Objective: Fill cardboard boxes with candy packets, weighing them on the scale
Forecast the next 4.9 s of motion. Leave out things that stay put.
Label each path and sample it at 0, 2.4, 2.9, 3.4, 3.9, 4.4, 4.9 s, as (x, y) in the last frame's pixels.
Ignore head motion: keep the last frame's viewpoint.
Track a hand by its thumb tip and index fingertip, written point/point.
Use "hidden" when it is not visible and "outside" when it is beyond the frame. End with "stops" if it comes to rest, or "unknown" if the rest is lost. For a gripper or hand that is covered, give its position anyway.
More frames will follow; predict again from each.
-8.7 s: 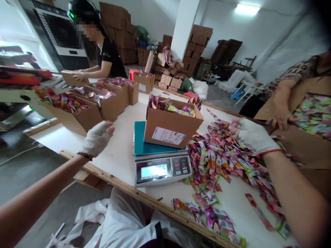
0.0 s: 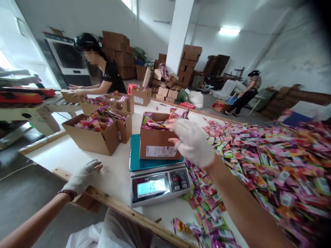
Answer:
handful of colorful candy packets: hidden hidden (176, 121) (228, 89) hidden hidden hidden
left hand: (100, 164)/(101, 164) (178, 109)/(171, 103) (184, 110)/(183, 110) (219, 91)/(213, 89) (198, 102)/(189, 104) (179, 119)/(173, 115) (131, 132)/(129, 132)
right hand: (174, 136)/(169, 128) (207, 185)/(204, 184) (207, 186)/(203, 183) (207, 185)/(203, 182) (207, 185)/(204, 174) (201, 186)/(199, 178) (214, 132)/(210, 125)

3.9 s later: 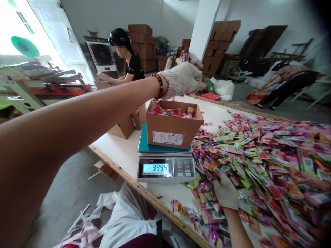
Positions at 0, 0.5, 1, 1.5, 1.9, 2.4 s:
purple candy packet: hidden hidden (218, 111) (181, 201) (181, 201) hidden
left hand: (204, 85)/(196, 89) (185, 105)/(180, 102) (135, 116)/(135, 116) (129, 151)/(126, 155) stops
right hand: (216, 180)/(215, 169) (208, 179)/(207, 171) (220, 120)/(219, 112) (221, 236)/(214, 220) (179, 224)/(176, 211) (212, 182)/(207, 176)

